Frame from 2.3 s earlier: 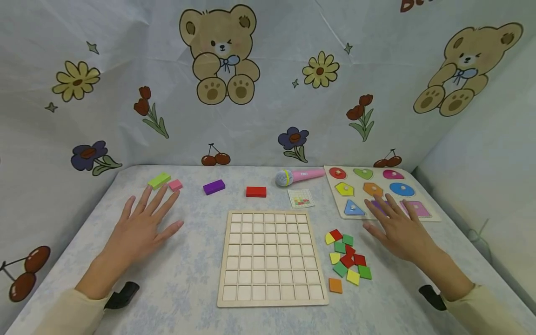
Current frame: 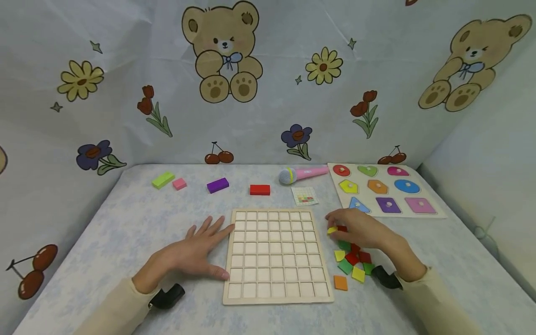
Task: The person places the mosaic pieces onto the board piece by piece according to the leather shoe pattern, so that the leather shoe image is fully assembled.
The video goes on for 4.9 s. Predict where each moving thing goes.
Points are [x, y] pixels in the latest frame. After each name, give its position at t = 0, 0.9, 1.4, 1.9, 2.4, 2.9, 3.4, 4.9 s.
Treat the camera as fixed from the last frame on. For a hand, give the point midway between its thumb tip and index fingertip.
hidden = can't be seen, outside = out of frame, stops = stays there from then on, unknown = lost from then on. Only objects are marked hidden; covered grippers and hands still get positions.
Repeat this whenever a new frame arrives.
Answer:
yellow trapezoid mosaic tile: [332, 230] [277, 234] [254, 244] [250, 246] stops
yellow trapezoid mosaic tile: [340, 255] [340, 255] [340, 255] [340, 255] [340, 255] [340, 255] [340, 255] [316, 235]
right hand: [330, 234] [280, 240] [258, 248] [253, 251] [256, 251] [256, 251] [289, 243] [318, 242]

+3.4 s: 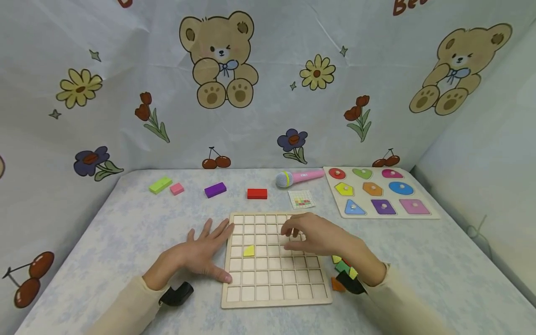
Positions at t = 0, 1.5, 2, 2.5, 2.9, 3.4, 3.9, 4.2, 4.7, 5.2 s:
yellow trapezoid mosaic tile: [337, 259] [313, 237] [284, 242] [272, 248] stops
right hand: [286, 245] [315, 243] [288, 248] [278, 255] [278, 260] [277, 253] [283, 250] [304, 256] [335, 278] [340, 288]

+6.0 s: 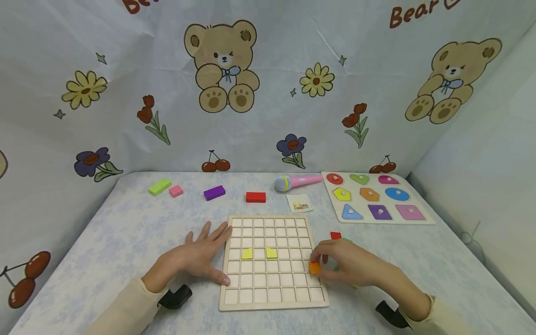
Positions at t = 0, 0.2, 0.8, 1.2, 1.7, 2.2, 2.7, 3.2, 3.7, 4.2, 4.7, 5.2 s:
orange square mosaic tile: [315, 268] [295, 265] [250, 264] stops
yellow square mosaic tile: [352, 278] [352, 278] [352, 278] [352, 278] [352, 278] [352, 278] [352, 278] [352, 278] [352, 278] [352, 278] [355, 278] [349, 266]
right hand: [316, 273] [296, 270] [254, 268] [250, 271] [252, 270] [252, 269] [255, 270] [296, 261] [342, 276] [357, 284] [359, 289] [352, 275]

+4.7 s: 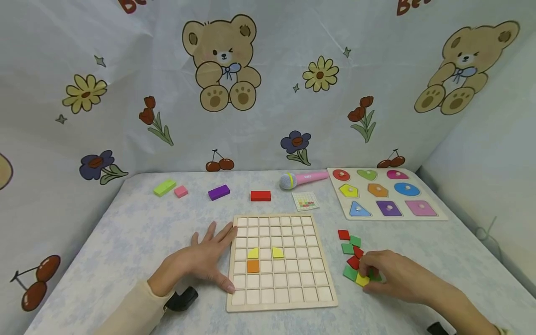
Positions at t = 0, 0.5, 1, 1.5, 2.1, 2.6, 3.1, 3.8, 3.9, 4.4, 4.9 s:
yellow square mosaic tile: [363, 279] [356, 267] [319, 260] [285, 255] [267, 265] stops
green square mosaic tile: [350, 273] [350, 273] [350, 273] [350, 273] [350, 273] [350, 273] [350, 273] [350, 273] [350, 273] [349, 273] [334, 262]
right hand: [368, 290] [360, 276] [324, 266] [292, 261] [271, 271] [274, 274] [281, 270] [341, 274] [346, 274] [354, 274] [337, 266]

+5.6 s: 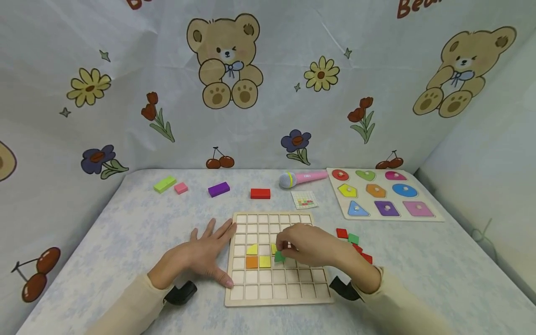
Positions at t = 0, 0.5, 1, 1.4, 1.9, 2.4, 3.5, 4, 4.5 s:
green square mosaic tile: [280, 257] [256, 270] [251, 274] stops
red square mosaic tile: [342, 234] [342, 234] [342, 234] [342, 234] [342, 234] hidden [341, 232] [319, 228] [286, 248]
right hand: [286, 256] [261, 267] [254, 271] [256, 274] [264, 280] [306, 239] [343, 234] [324, 227] [291, 245]

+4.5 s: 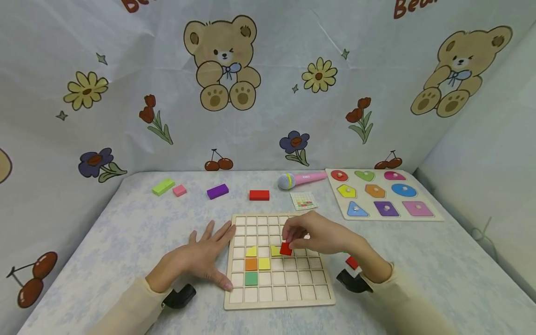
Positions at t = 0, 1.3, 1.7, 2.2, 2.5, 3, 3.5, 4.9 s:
red square mosaic tile: [286, 249] [266, 278] stops
red square mosaic tile: [353, 262] [353, 262] [353, 262] [353, 262] [353, 262] [353, 262] [351, 261] [290, 268]
right hand: [290, 247] [270, 282] [270, 281] [297, 271] [328, 266] [354, 268] [354, 264] [293, 273]

